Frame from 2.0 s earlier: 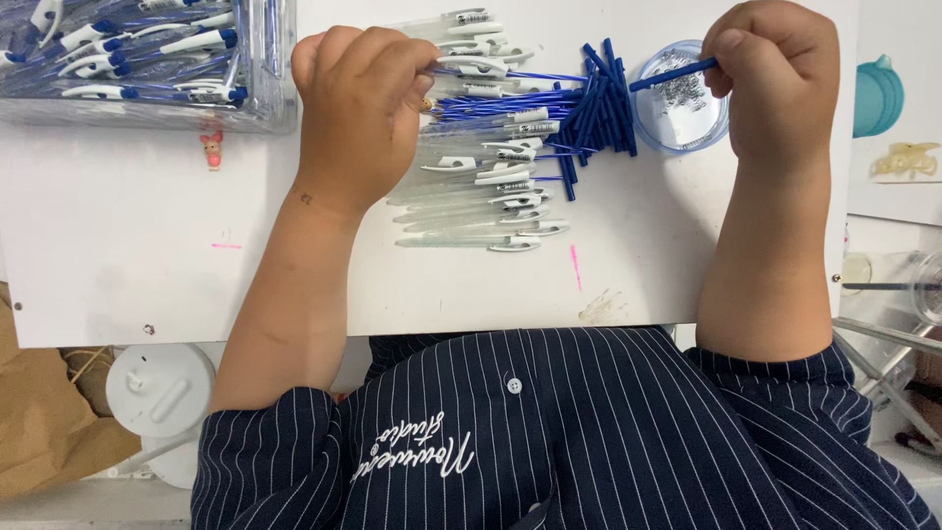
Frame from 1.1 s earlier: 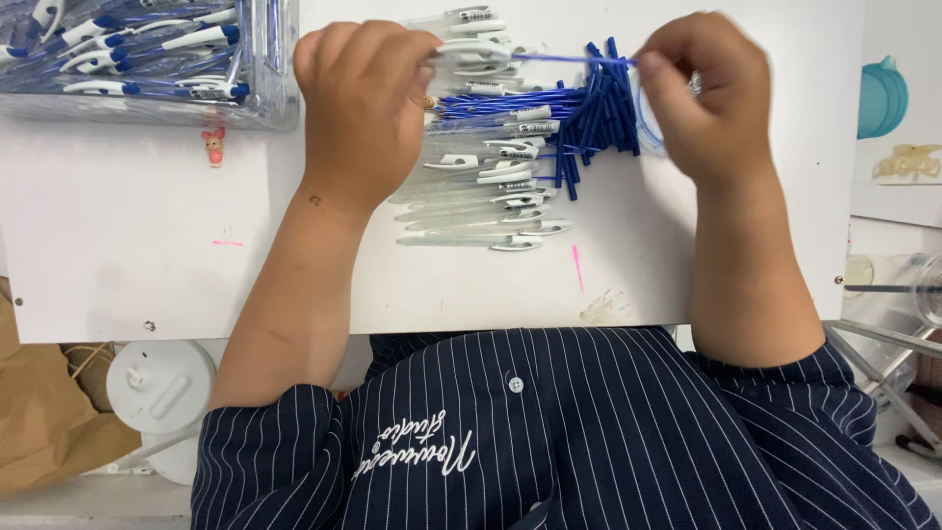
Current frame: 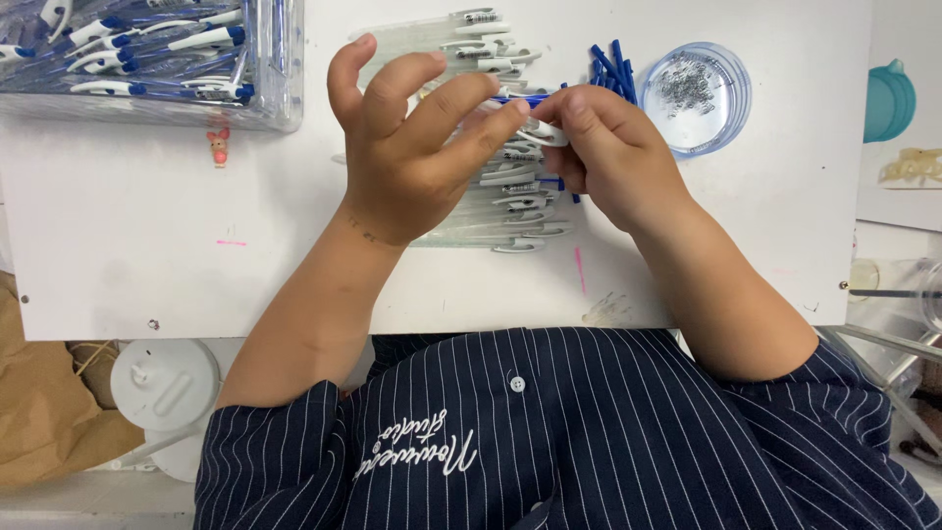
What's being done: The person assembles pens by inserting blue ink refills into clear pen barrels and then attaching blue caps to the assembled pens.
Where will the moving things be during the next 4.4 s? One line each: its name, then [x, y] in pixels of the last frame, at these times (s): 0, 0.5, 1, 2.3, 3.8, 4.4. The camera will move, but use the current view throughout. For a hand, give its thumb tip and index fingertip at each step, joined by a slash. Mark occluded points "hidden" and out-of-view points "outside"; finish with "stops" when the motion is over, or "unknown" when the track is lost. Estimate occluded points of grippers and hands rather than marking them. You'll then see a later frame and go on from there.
clear pen barrel with white clip: [500, 122] [478, 127] [447, 108] stops
clear pen barrel with white clip: hidden hidden hidden hidden [462, 87] [446, 66]
dark blue pen cap tube: hidden hidden hidden hidden [632, 77] [603, 98]
thin blue ink refill: hidden hidden hidden hidden [506, 86] [494, 52]
left hand: [499, 86]/[518, 109] [465, 141]/[481, 127] [333, 21]/[297, 20] [239, 4]/outside [449, 104]/[465, 89] [404, 77]/[423, 68]
right hand: [570, 94]/[538, 119] [724, 6]/[707, 31] [687, 39]/[687, 57] [667, 37]/[661, 60] [686, 72]/[675, 100] [649, 100]/[633, 92]

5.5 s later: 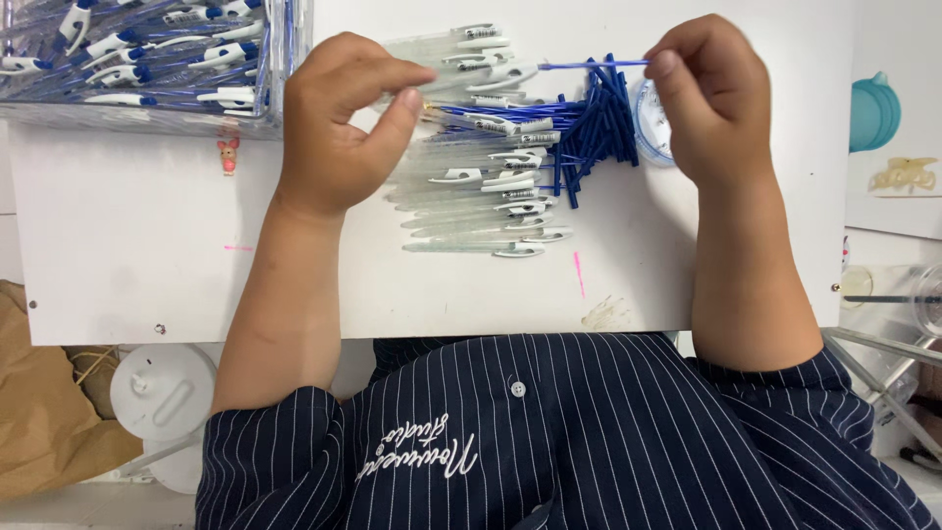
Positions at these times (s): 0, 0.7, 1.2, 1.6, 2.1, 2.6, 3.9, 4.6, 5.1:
clear pen barrel with white clip: [446, 81] [456, 48] [436, 37] [502, 102] [518, 133] [531, 99] [520, 154] [444, 119] [444, 119]
thin blue ink refill: [577, 65] [516, 109] [520, 88] hidden hidden hidden hidden hidden hidden
left hand: [410, 90]/[430, 79] [425, 88]/[432, 93] [413, 69]/[405, 67] [477, 122]/[470, 106] [499, 147]/[488, 125] [469, 115]/[461, 105] [532, 159]/[531, 121] [335, 28]/[332, 22] [207, 8]/outside
right hand: [664, 54]/[657, 65] [600, 90]/[595, 100] [600, 86]/[595, 94] [565, 104]/[559, 82] [552, 142]/[553, 128] [602, 89]/[595, 97] [513, 172]/[515, 164] [722, 85]/[722, 92] [706, 101]/[710, 93]

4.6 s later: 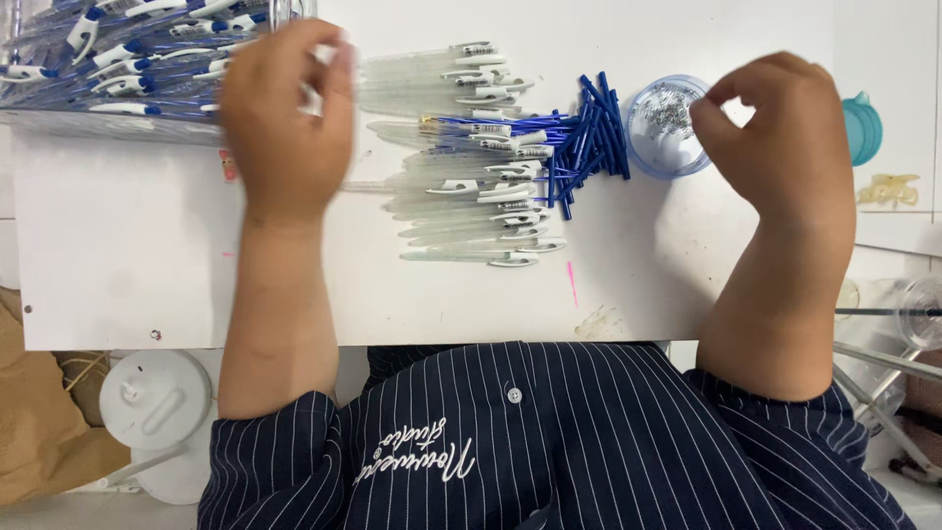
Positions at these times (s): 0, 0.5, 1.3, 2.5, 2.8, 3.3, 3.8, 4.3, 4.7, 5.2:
clear pen barrel with white clip: hidden hidden [426, 41] [507, 134] [504, 135] [409, 81] [432, 87] [447, 89] [445, 86] [451, 92]
dark blue pen cap tube: hidden hidden [464, 28] [558, 128] [561, 126] [583, 100] [577, 100] [571, 112] [604, 110] [593, 128]
left hand: [340, 46]/[337, 41] [215, 24]/outside [415, 62]/[435, 24] [507, 126]/[509, 121] [502, 127]/[505, 127] [409, 94]/[416, 74] [438, 94]/[444, 79] [448, 99]/[453, 87] [443, 96]/[447, 83] [452, 104]/[455, 92]
right hand: [708, 105]/[708, 111] [694, 119]/[698, 112] [610, 106]/[615, 60] [568, 122]/[567, 124] [573, 120]/[578, 135] [626, 102]/[625, 97] [606, 105]/[600, 95] [603, 119]/[589, 106] [648, 116]/[629, 104] [637, 127]/[611, 118]

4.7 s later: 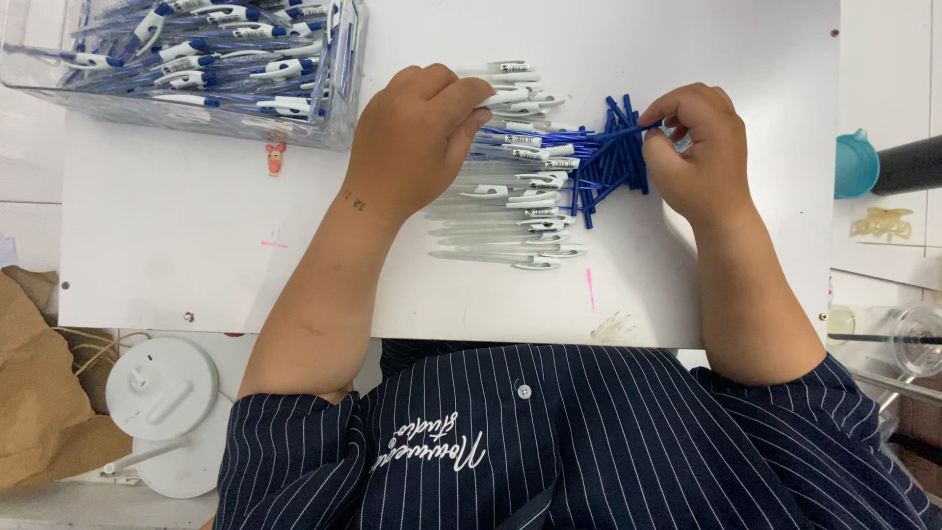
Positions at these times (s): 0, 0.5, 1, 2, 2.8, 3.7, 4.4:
clear pen barrel with white clip: [480, 102] [484, 108] [508, 135] [473, 75] [496, 127] [542, 184] [506, 168]
dark blue pen cap tube: [621, 132] [609, 148] hidden hidden hidden hidden hidden
thin blue ink refill: hidden hidden [570, 135] [569, 103] [562, 133] hidden hidden
left hand: [477, 111]/[482, 99] [483, 119]/[488, 108] [496, 136]/[521, 128] [456, 82]/[473, 70] [486, 139]/[496, 136] [550, 191]/[537, 189] [503, 179]/[508, 164]
right hand: [662, 140]/[645, 129] [651, 149]/[627, 140] [607, 145]/[591, 134] [642, 116]/[628, 110] [591, 136]/[587, 121] [565, 173]/[559, 176] [646, 126]/[641, 130]

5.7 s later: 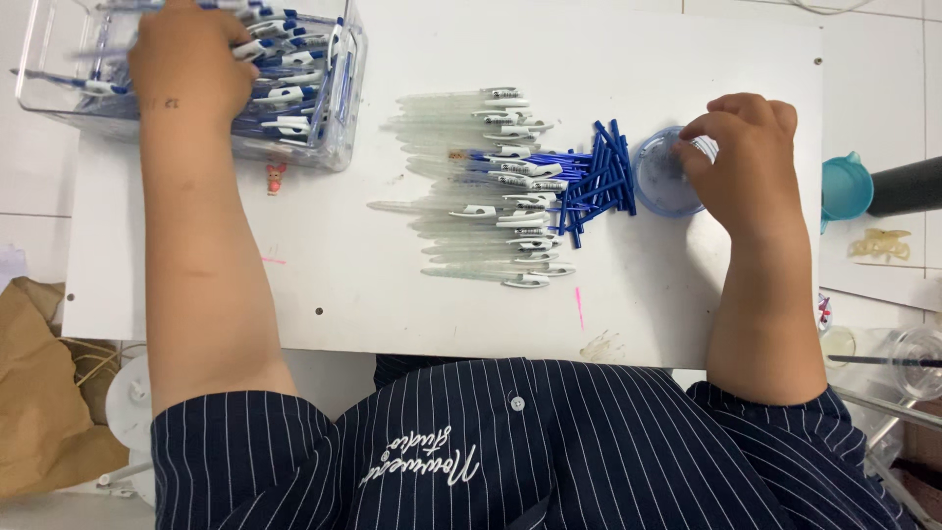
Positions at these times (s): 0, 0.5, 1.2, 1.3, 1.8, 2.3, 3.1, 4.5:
clear pen barrel with white clip: hidden [306, 7] [529, 200] [528, 199] [482, 147] [468, 134] [455, 152] [521, 192]
dark blue pen cap tube: hidden [356, 7] [575, 198] [575, 197] [646, 136] [661, 119] [652, 117] hidden
thin blue ink refill: hidden hidden hidden hidden [566, 140] [568, 124] [525, 153] hidden
left hand: [249, 66]/[248, 39] [302, 31]/[311, 54] [529, 201]/[554, 175] [528, 202]/[549, 181] [503, 167]/[502, 137] [494, 150]/[493, 106] [448, 159]/[458, 163] [507, 181]/[541, 153]
right hand: [683, 146]/[683, 141] [650, 136]/[651, 119] [577, 193]/[573, 193] [581, 190]/[576, 194] [697, 120]/[678, 151] [711, 110]/[688, 123] [690, 110]/[680, 118] [541, 204]/[536, 183]

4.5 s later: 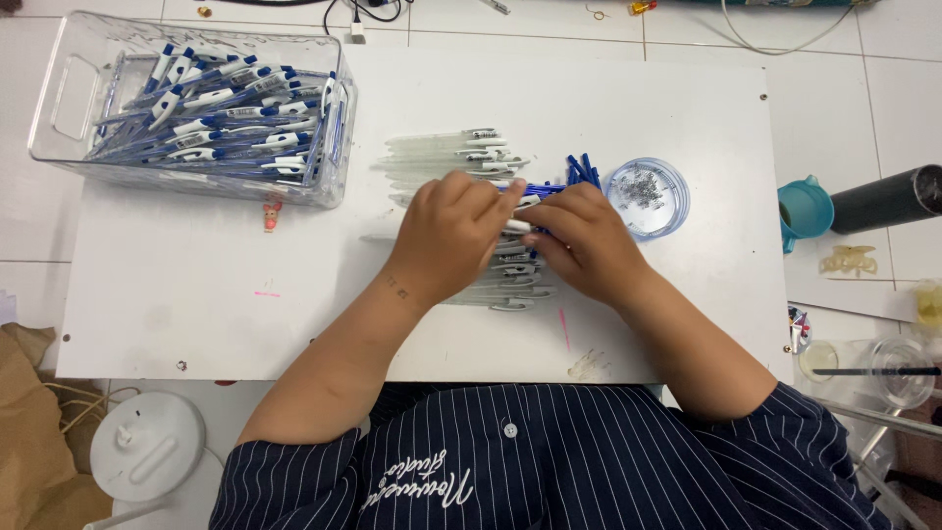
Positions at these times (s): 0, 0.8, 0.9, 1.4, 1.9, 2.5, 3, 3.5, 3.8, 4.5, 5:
clear pen barrel with white clip: [503, 224] [491, 177] [476, 174] [476, 171] [484, 202] [486, 204] [482, 204] stops
dark blue pen cap tube: hidden [574, 289] [574, 289] [574, 289] [574, 289] [574, 289] [579, 286] [573, 261] stops
dark blue pen cap tube: hidden [586, 310] [586, 310] [586, 310] [586, 310] [586, 310] [586, 310] [586, 310] [586, 310] [588, 272] [584, 274]
clear pen with white clip and blue cap: hidden hidden hidden hidden hidden hidden hidden hidden hidden [247, 119] [327, 85]
left hand: [490, 214]/[520, 187] [533, 197]/[529, 211] [534, 190]/[538, 196] [454, 201]/[489, 165] [450, 214]/[486, 196] [453, 221]/[482, 208] [463, 217]/[475, 206] [469, 219]/[474, 199] [388, 156]/[394, 140] [255, 127]/[259, 124] [333, 105]/[350, 92]
right hand: [523, 235]/[517, 215] [572, 191]/[524, 218] [572, 187]/[523, 216] [617, 189]/[603, 170] [654, 190]/[626, 167] [650, 199]/[626, 177] [601, 295]/[589, 273] [597, 264]/[592, 253] [606, 280]/[602, 261] [596, 257]/[600, 250] [586, 238]/[582, 213]

